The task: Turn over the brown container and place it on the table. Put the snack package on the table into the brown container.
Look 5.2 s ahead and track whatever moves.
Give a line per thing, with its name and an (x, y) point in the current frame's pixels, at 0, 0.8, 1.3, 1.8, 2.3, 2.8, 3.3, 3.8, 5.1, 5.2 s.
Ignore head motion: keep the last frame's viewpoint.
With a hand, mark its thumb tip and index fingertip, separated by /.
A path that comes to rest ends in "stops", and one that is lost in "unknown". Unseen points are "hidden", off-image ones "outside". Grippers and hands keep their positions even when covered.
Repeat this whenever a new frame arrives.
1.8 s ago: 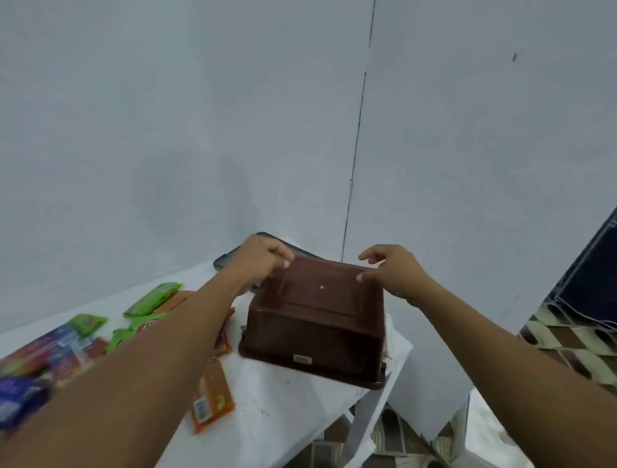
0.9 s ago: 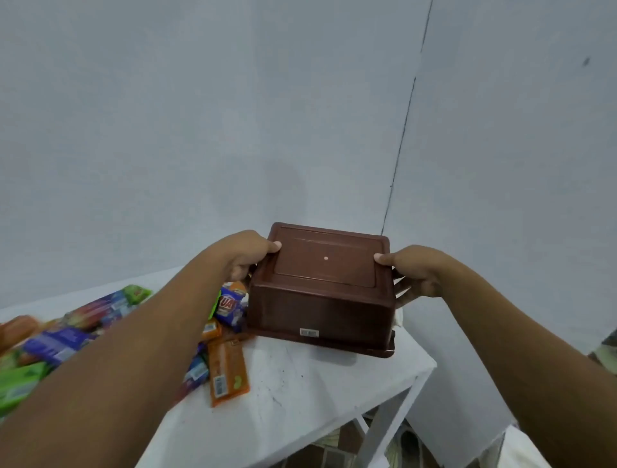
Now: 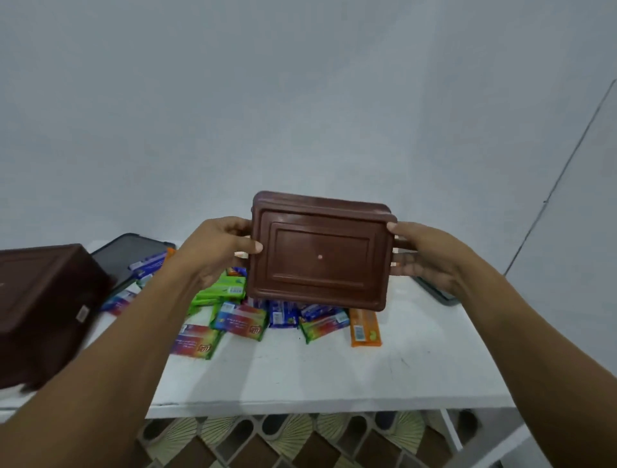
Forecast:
brown plastic container: (321, 251) (290, 341) (290, 346) (292, 337) (293, 338) (297, 344) stops
blue snack pack: (252, 268) (252, 268) (252, 268) (252, 268) (252, 268) (252, 268) (252, 268) (257, 269) (269, 233) (270, 241)
rainbow snack pack: (287, 266) (287, 266) (287, 266) (287, 266) (287, 266) (287, 266) (287, 266) (283, 258) (302, 221) (304, 229)
left hand: (256, 251)/(262, 235) (201, 303)/(198, 309) (208, 323)/(216, 316) (213, 294)/(214, 310) (209, 303)/(227, 318) (228, 268)/(225, 273) (250, 248)/(248, 251) (244, 265)/(251, 265) (280, 253)/(268, 228) (275, 264)/(269, 232)
right hand: (387, 228)/(378, 232) (374, 304)/(372, 307) (370, 319)/(367, 308) (371, 293)/(367, 314) (359, 309)/(355, 323) (365, 271)/(364, 277) (310, 243)/(310, 243) (279, 258)/(295, 262) (293, 236)/(301, 226) (295, 251)/(304, 225)

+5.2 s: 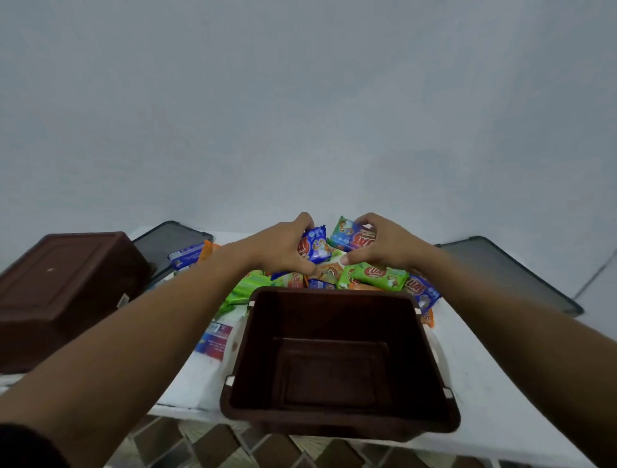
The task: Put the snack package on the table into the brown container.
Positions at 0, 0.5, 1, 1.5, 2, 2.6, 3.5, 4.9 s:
blue snack pack: (312, 245) (314, 326) (315, 350) (317, 357) (310, 354) (308, 349) stops
rainbow snack pack: (352, 234) (355, 322) (343, 350) (343, 356) (349, 353) (354, 354) stops
blue snack pack: (321, 285) hidden hidden hidden hidden hidden (326, 286) (311, 222)
green snack pack: (376, 276) (376, 276) (376, 276) (376, 276) (376, 276) (376, 276) (375, 273) (365, 249)
left hand: (318, 272)/(313, 236) (313, 357)/(322, 298) (307, 379)/(312, 333) (305, 371)/(318, 331) (302, 364)/(305, 346) (331, 280)/(326, 281) (326, 291)/(318, 284) (302, 213)/(301, 210)
right hand: (342, 261)/(352, 230) (352, 355)/(355, 299) (352, 378)/(343, 329) (357, 378)/(343, 337) (362, 366)/(347, 339) (367, 283)/(368, 280) (384, 285)/(385, 273) (374, 255)/(369, 246)

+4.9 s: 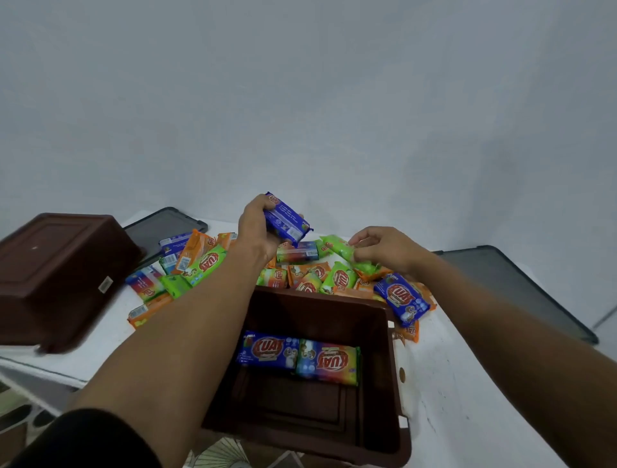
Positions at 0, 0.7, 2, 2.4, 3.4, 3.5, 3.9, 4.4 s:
blue snack pack: (286, 218) (234, 318) (253, 401) (251, 407) stops
green snack pack: (344, 251) (325, 324) (314, 411) (324, 421) stops
orange snack pack: (359, 294) (359, 294) (359, 294) (359, 294) (359, 294) (359, 294) (375, 304) (353, 281)
blue snack pack: (401, 297) (401, 297) (401, 297) (401, 297) (401, 297) (401, 297) (403, 297) (403, 282)
left hand: (280, 208)/(280, 205) (257, 339)/(264, 303) (247, 381)/(267, 387) (266, 377)/(280, 376) (352, 281)/(354, 279) (360, 291)/(361, 285) (366, 309)/(368, 293) (357, 272)/(355, 276)
right hand: (353, 259)/(350, 248) (332, 333)/(324, 316) (325, 395)/(305, 397) (315, 385)/(303, 376) (386, 276)/(386, 277) (397, 282)/(402, 280) (396, 302)/(405, 280) (396, 269)/(393, 265)

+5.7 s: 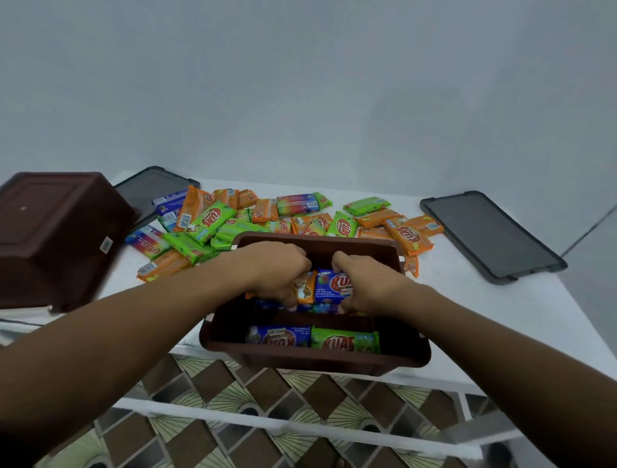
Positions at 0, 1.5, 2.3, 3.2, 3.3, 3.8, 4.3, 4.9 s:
green snack pack: (342, 225) (342, 225) (342, 225) (348, 229) (350, 228) (341, 187) (334, 180) (286, 288)
green snack pack: (366, 206) (366, 206) (366, 206) (356, 209) (356, 209) (371, 188) (374, 188) (352, 292)
left hand: (296, 308)/(304, 273) (281, 297)/(291, 279) (327, 201)/(327, 205) (358, 234)/(343, 222) (357, 233)/(342, 222) (349, 173)/(341, 177) (340, 208)/(332, 183) (291, 313)/(303, 280)
right hand: (339, 310)/(335, 273) (329, 309)/(327, 277) (367, 204)/(363, 202) (360, 212)/(353, 197) (361, 211)/(351, 201) (376, 172)/(369, 179) (360, 198)/(362, 183) (338, 311)/(333, 285)

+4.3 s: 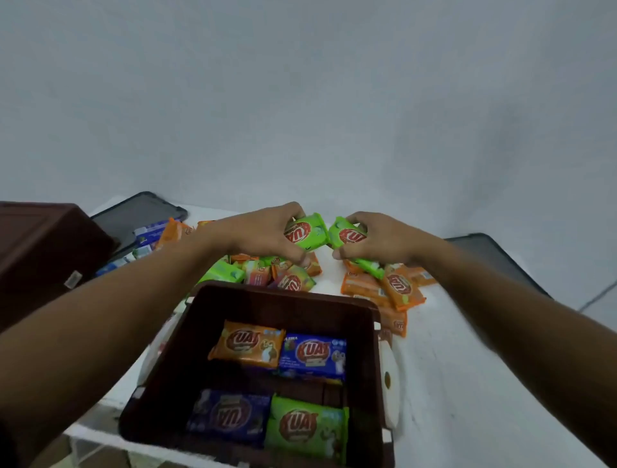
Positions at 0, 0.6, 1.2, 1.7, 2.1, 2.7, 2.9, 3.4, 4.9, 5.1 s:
green snack pack: (303, 233) (231, 362) (234, 404) (231, 410) stops
green snack pack: (352, 239) (299, 379) (297, 417) (296, 422) (297, 423) (307, 428) stops
orange snack pack: (355, 266) (355, 266) (355, 266) (355, 266) (355, 266) (355, 266) (355, 266) (355, 266) (353, 240) (343, 230)
orange snack pack: (401, 287) (401, 287) (401, 287) (401, 287) (401, 287) (401, 287) (401, 287) (401, 287) (392, 260) (385, 258)
left hand: (308, 264)/(305, 232) (233, 395)/(256, 348) (232, 426)/(258, 386) (218, 416)/(251, 396) (220, 419)/(259, 391) (291, 292)/(288, 292) (314, 258)/(307, 261) (370, 243)/(371, 245) (370, 253)/(349, 249) (356, 256)/(336, 226)
right hand: (333, 252)/(340, 231) (287, 398)/(290, 358) (287, 425)/(284, 389) (292, 421)/(287, 400) (294, 425)/(283, 401) (302, 308)/(295, 310) (333, 275)/(337, 273) (403, 266)/(396, 265) (387, 280)/(394, 247) (378, 280)/(386, 241)

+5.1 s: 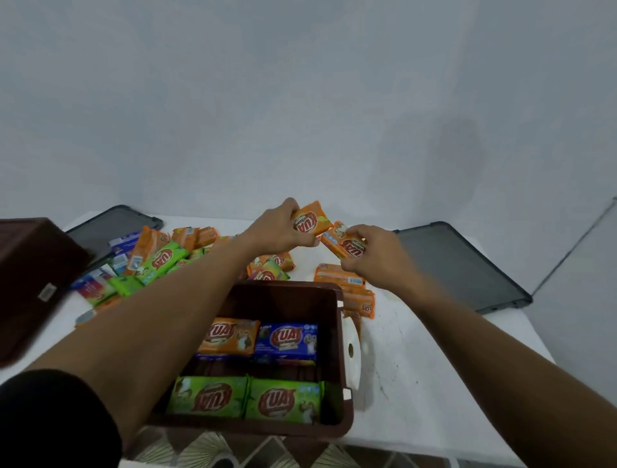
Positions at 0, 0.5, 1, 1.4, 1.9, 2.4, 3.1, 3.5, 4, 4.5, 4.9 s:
orange snack pack: (308, 221) (256, 273) (241, 324) (248, 333) (246, 331) (232, 335) (227, 334) stops
orange snack pack: (347, 243) (311, 280) (289, 323) (283, 333) (286, 330) (282, 331) (289, 336) stops
rainbow snack pack: (256, 242) (256, 242) (256, 242) (256, 242) (256, 242) (256, 242) (256, 242) (256, 242) (266, 240) (261, 240) (254, 221)
left hand: (320, 243)/(301, 219) (247, 296)/(255, 251) (227, 354)/(233, 315) (229, 355)/(244, 306) (230, 344)/(246, 306) (233, 326)/(233, 322) (304, 236)/(307, 246) (282, 215)/(288, 216) (260, 246)/(259, 236) (255, 249)/(253, 232) (247, 231)/(247, 214)
right hand: (340, 262)/(346, 228) (313, 306)/(308, 277) (285, 350)/(279, 319) (282, 352)/(271, 326) (285, 340)/(272, 322) (272, 333)/(270, 320) (333, 244)/(332, 247) (336, 241)/(332, 242) (291, 237)/(284, 227) (274, 247)/(268, 222) (287, 241)/(288, 222)

